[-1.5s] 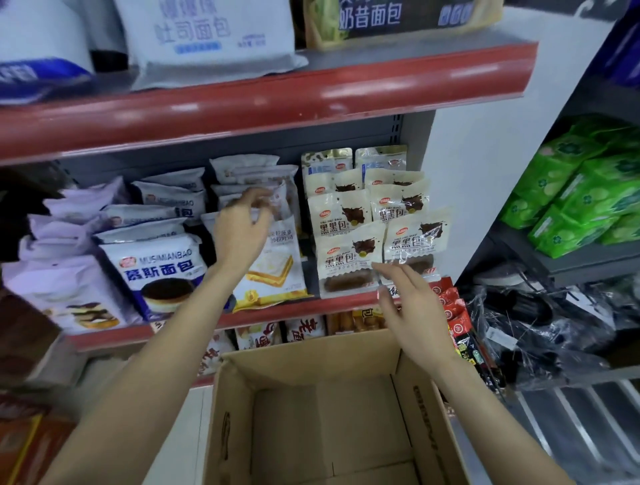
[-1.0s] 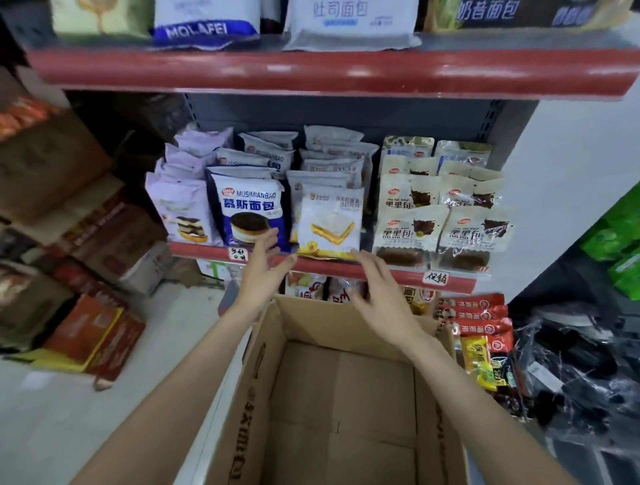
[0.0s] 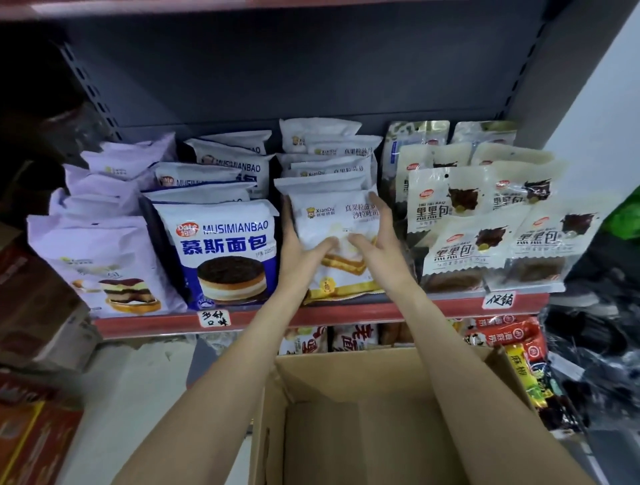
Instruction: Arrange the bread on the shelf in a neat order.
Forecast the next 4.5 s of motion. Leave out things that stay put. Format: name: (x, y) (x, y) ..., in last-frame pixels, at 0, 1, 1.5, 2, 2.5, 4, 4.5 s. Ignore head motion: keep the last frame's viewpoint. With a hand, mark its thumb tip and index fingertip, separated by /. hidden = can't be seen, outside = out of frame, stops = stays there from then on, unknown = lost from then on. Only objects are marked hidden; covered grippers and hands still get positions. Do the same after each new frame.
white and yellow toast bread bag: (337, 245) (343, 247) (342, 246) (349, 245) (345, 248) (348, 233) (345, 231)
left hand: (337, 240)/(289, 199) (339, 229)/(308, 204) (347, 236)/(289, 205) (363, 241)/(337, 155) (361, 253)/(349, 180) (366, 262)/(351, 172) (365, 258)/(321, 180)
right hand: (352, 233)/(369, 191) (357, 219)/(381, 189) (355, 231)/(390, 199) (366, 183)/(343, 161) (358, 155)/(345, 143) (350, 143)/(346, 131) (330, 129)/(330, 125)

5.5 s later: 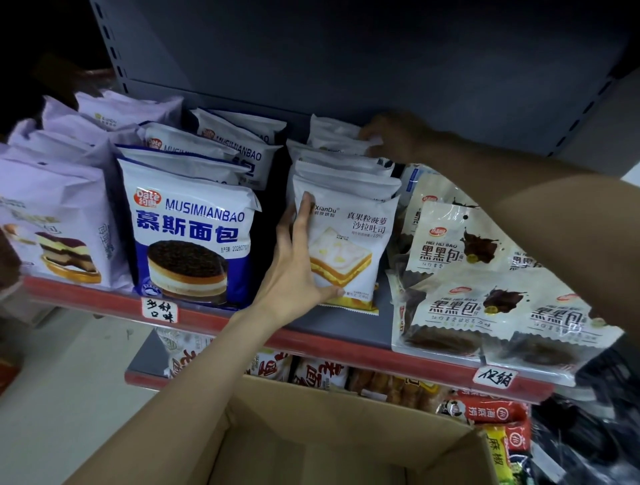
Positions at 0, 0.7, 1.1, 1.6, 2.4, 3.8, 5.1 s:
white and yellow toast bread bag: (340, 245) (344, 245) (344, 242) (338, 237) (341, 234) (336, 228) (332, 233)
left hand: (346, 290)/(307, 192) (348, 281)/(302, 183) (348, 281)/(300, 182) (341, 275)/(291, 179) (355, 263)/(286, 183) (325, 227)/(299, 207) (125, 291)/(109, 191)
right hand: (366, 148)/(360, 138) (389, 155)/(376, 154) (381, 144)/(379, 153) (368, 163)/(366, 151) (396, 121)/(391, 122) (342, 287)/(374, 236) (190, 277)/(260, 233)

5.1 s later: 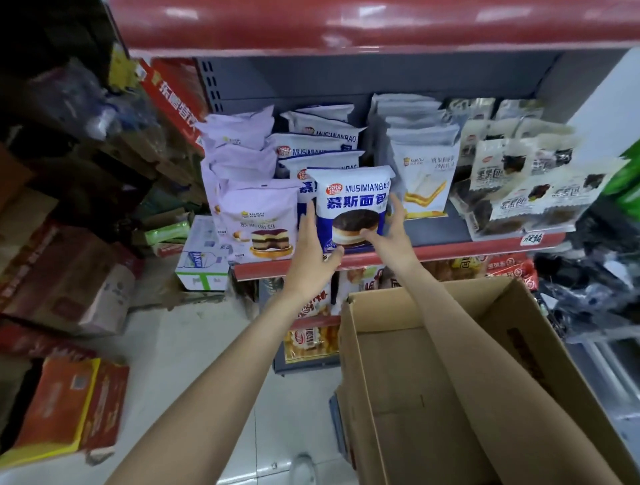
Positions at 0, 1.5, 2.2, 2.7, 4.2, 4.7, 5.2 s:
blue and white mousse bread bag: (351, 208) (355, 210) (366, 206) (357, 210) (354, 215) (359, 212) (363, 213)
left hand: (342, 247)/(313, 192) (319, 155)/(313, 157) (358, 201)/(341, 148) (351, 218)/(342, 152) (353, 222)/(362, 148) (359, 219)/(368, 148) (361, 219)/(372, 148)
right hand: (362, 231)/(391, 192) (355, 131)/(356, 130) (397, 129)/(390, 119) (358, 224)/(399, 162) (342, 109)/(333, 94) (353, 103)/(339, 92) (369, 93)/(358, 96)

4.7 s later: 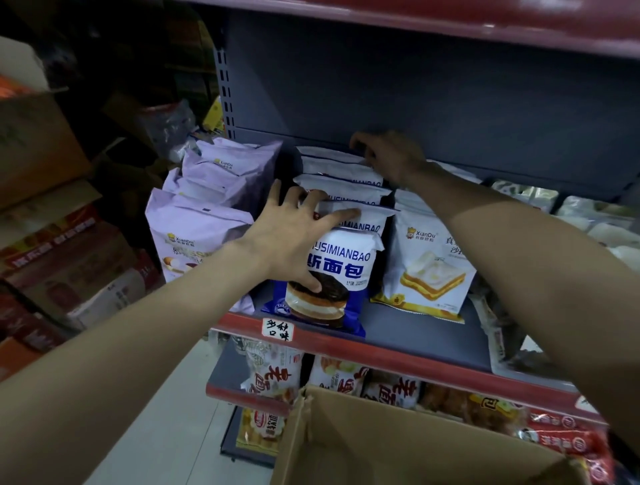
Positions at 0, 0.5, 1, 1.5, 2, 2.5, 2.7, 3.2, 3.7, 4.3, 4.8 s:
blue and white mousse bread bag: (328, 278) (333, 280) (333, 279) (334, 279) (333, 280) (334, 274) (333, 275) (334, 262) (337, 268) stops
lilac mousse bread bag: (195, 242) (195, 242) (195, 242) (195, 242) (195, 242) (195, 242) (195, 242) (195, 242) (195, 242) (169, 247) (167, 241)
left hand: (327, 287)/(359, 201) (331, 287)/(364, 202) (330, 289)/(363, 204) (331, 288)/(362, 204) (330, 297)/(362, 204) (337, 291)/(361, 197) (343, 286)/(360, 178) (334, 294)/(302, 231) (303, 313)/(304, 263) (142, 253)/(114, 184) (180, 238)/(166, 191)
right hand: (368, 155)/(357, 142) (390, 149)/(378, 152) (387, 163)/(379, 161) (378, 173)/(370, 165) (368, 182)/(360, 176) (382, 160)/(374, 156) (409, 182)/(398, 165) (337, 290)/(390, 231) (352, 293)/(416, 236) (197, 268)/(267, 224) (187, 243)/(242, 216)

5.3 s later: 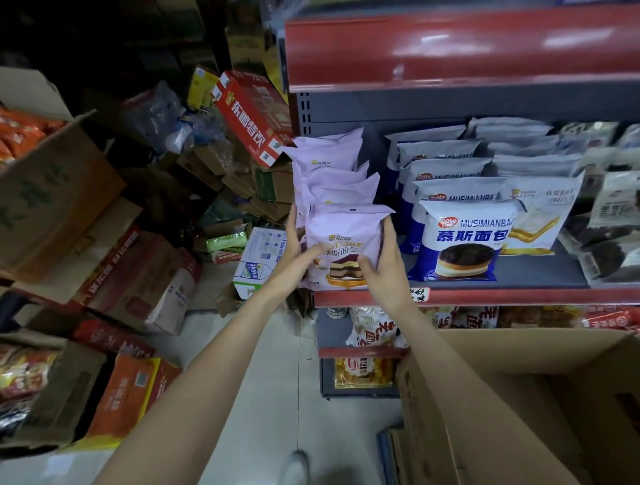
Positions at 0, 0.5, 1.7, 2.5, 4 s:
left hand: (330, 240)/(299, 205) (280, 186)/(276, 176) (307, 176)/(329, 177) (321, 206)/(322, 199) (328, 176)/(310, 155)
right hand: (360, 251)/(386, 212) (308, 261)/(371, 222) (338, 247)/(400, 205) (353, 226)/(383, 196) (312, 249)/(354, 194)

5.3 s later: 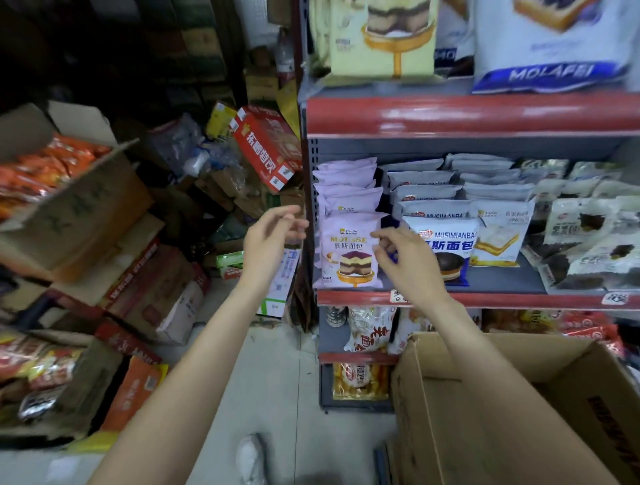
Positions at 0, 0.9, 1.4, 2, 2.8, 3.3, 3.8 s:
yellow mousse bread bag: (385, 35) (385, 35) (357, 29) (359, 31) (365, 42) (359, 23) (355, 13)
left hand: (287, 216)/(299, 211) outside outside outside (349, 17)/outside (343, 35)/outside (337, 64)/outside
right hand: (376, 244)/(371, 231) outside (337, 41)/outside outside outside outside (356, 77)/outside

